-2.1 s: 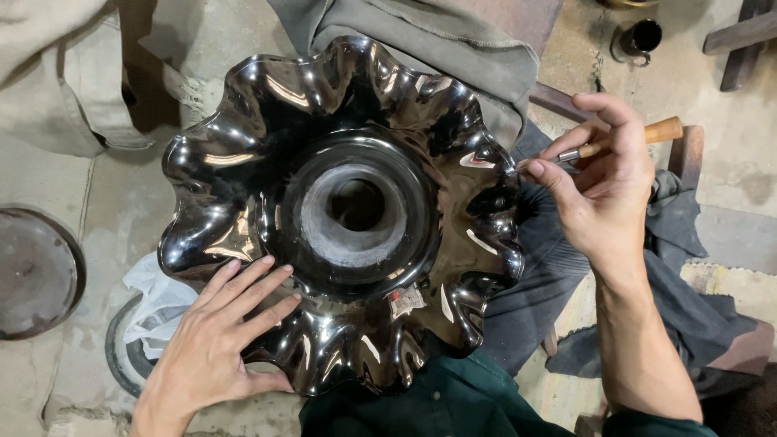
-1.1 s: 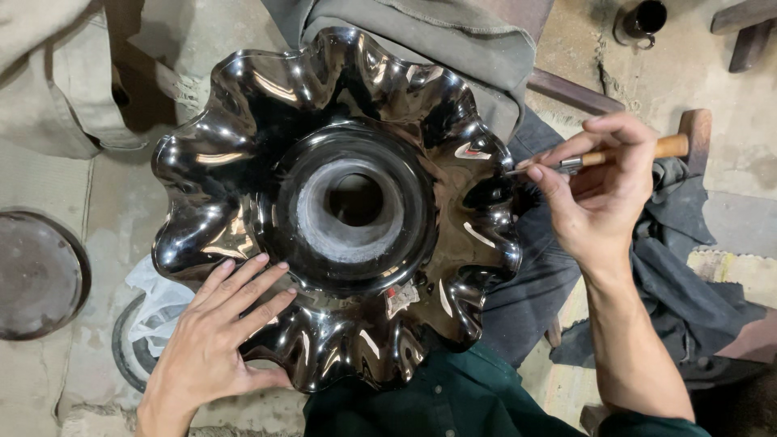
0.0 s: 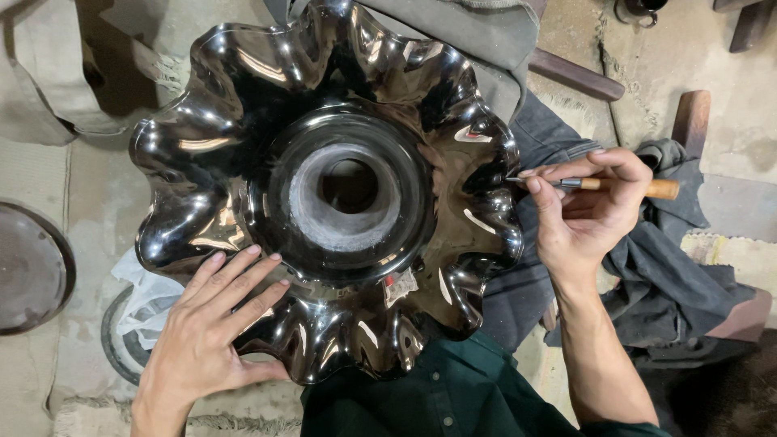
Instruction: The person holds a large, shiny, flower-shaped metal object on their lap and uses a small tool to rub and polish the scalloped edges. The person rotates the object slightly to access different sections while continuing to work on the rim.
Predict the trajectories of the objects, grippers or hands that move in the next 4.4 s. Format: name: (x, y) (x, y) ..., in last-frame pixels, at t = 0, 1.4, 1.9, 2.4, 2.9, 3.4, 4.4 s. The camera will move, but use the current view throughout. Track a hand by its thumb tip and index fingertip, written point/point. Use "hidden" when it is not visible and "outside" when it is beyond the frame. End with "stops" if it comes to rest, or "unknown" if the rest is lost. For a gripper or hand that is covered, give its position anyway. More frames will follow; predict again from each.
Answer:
small wooden-handled tool: (594, 183) (589, 193) (587, 190) (592, 197) (597, 212) (607, 260) (601, 290)
left hand: (290, 375)/(285, 284) (283, 376)/(277, 282) (284, 378)/(276, 284) (284, 380)/(276, 285) (284, 379)/(275, 287) (286, 381)/(278, 291) (300, 387)/(284, 302)
right hand: (535, 173)/(591, 162) (528, 198)/(582, 155) (530, 199)/(592, 135) (533, 205)/(600, 146) (539, 216)/(607, 162) (544, 245)/(625, 223) (544, 261)/(618, 274)

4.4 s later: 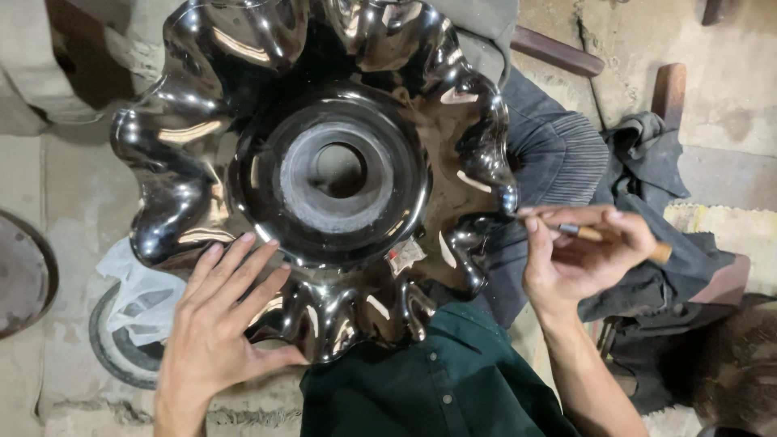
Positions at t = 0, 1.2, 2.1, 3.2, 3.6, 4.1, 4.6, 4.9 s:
shiny flower-shaped metal piece: (334, 175) (332, 164) (332, 165) (325, 164) stops
small wooden-handled tool: (591, 233) (581, 142) (570, 159) (563, 148) (560, 145) (563, 150) stops
left hand: (304, 352)/(285, 268) (380, 334)/(322, 273) (379, 334)/(323, 276) (373, 332)/(320, 276) stops
right hand: (536, 213)/(606, 215) (528, 130)/(592, 125) (514, 148)/(575, 135) (507, 158)/(564, 110) (503, 160)/(563, 107) (503, 169)/(557, 113) stops

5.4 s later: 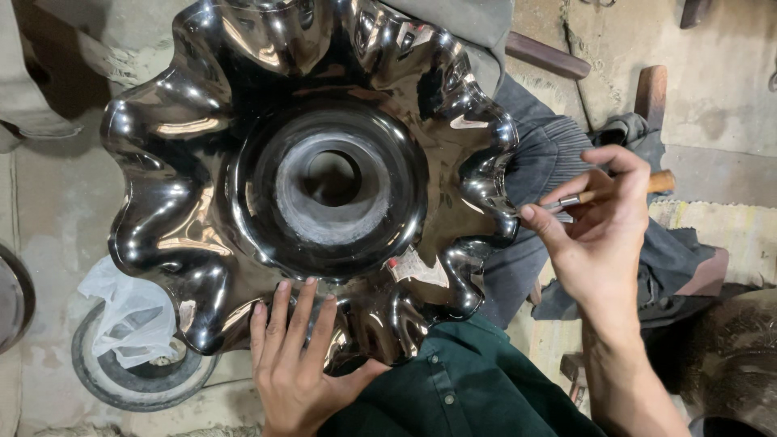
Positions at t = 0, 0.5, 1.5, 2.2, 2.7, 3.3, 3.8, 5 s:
shiny flower-shaped metal piece: (327, 183) (329, 188) (333, 198) (338, 183) (330, 179) stops
small wooden-handled tool: (592, 197) (598, 236) (584, 214) (581, 143) (580, 140) (577, 143) (575, 150) (568, 160)
left hand: (385, 358)/(329, 302) (389, 361)/(329, 303) (424, 347)/(365, 297) (317, 377)/(285, 276) (288, 352)/(288, 270) (298, 346)/(291, 270) (306, 342)/(291, 270) (307, 328)/(287, 270)
right hand: (526, 204)/(589, 156) (531, 226)/(600, 210) (527, 198)/(599, 188) (526, 137)/(564, 127) (523, 128)/(543, 136) (517, 130)/(537, 141) (517, 136)/(537, 147) (507, 155)/(533, 153)

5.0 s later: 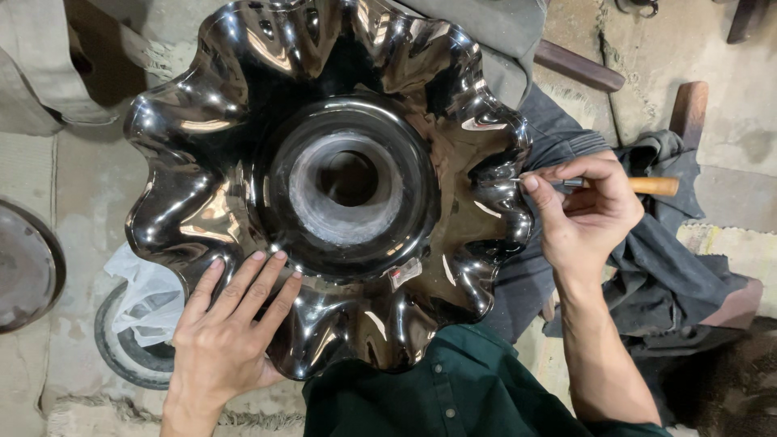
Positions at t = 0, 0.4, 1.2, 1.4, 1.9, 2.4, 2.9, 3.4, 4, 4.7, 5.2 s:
shiny flower-shaped metal piece: (344, 186) (341, 186) (336, 188) (337, 189) (340, 189) (344, 191) (347, 193) (352, 205) (347, 193) (340, 178) (341, 176)
small wooden-handled tool: (595, 183) (595, 168) (595, 181) (604, 190) (614, 227) (613, 262) (609, 269) (613, 194) (585, 52) (576, 50) (576, 63)
left hand: (312, 334)/(296, 274) (303, 332)/(295, 274) (296, 333)/(290, 274) (293, 331)/(289, 273) (292, 332)/(292, 276) (292, 342)/(295, 279) (298, 333)/(297, 279) (364, 348)/(319, 294) (403, 397)/(377, 302) (332, 358)/(305, 279) (333, 354)/(304, 278)
right hand: (529, 173)/(557, 173) (523, 179)/(552, 156) (530, 199)/(551, 173) (534, 205)/(557, 183) (543, 222)/(570, 212) (544, 243)/(570, 257) (542, 248)/(565, 264) (544, 182)/(583, 182) (516, 58)/(548, 49) (509, 52)/(533, 63) (511, 63)/(536, 76)

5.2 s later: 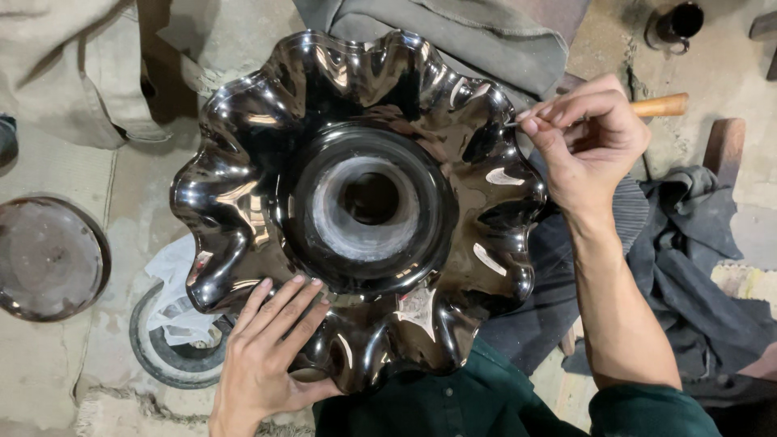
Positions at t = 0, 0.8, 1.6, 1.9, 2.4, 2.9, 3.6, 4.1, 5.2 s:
small wooden-handled tool: (599, 114) (597, 122) (598, 115) (601, 119) (605, 121) (609, 127) (637, 180) (630, 234) (607, 258)
left hand: (346, 379)/(324, 302) (350, 378)/(324, 305) (349, 380)/(321, 308) (348, 380)/(320, 310) (348, 383)/(317, 311) (348, 385)/(316, 312) (349, 389)/(317, 316) stops
right hand: (534, 110)/(558, 124) (528, 127)/(556, 131) (523, 138)/(546, 121) (529, 149)/(545, 124) (536, 158)/(548, 129) (539, 161)/(553, 132) (555, 184)/(578, 178) (559, 208)/(582, 227) (542, 236)/(565, 244)

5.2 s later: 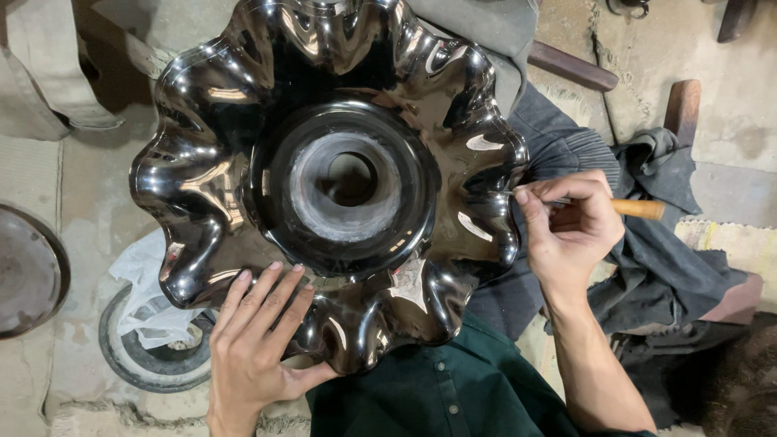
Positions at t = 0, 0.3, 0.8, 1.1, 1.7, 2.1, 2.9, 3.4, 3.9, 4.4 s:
small wooden-handled tool: (586, 203) (587, 195) (587, 127) (589, 64) (586, 56) (584, 62) (628, 127) (627, 184) (620, 214) (606, 234)
left hand: (347, 360)/(310, 290) (349, 360)/(309, 290) (405, 353)/(355, 292) (441, 331)/(389, 294) (440, 329)/(387, 294) (436, 333)/(386, 295) (437, 339)/(386, 300) (438, 346)/(387, 303) stops
right hand: (523, 188)/(546, 193) (519, 197)/(544, 185) (525, 139)/(552, 123) (525, 89)/(550, 56) (517, 94)/(540, 35) (521, 106)/(536, 51) (550, 144)/(593, 107) (557, 167)/(604, 168) (553, 189)/(598, 199) (545, 204)/(577, 220)

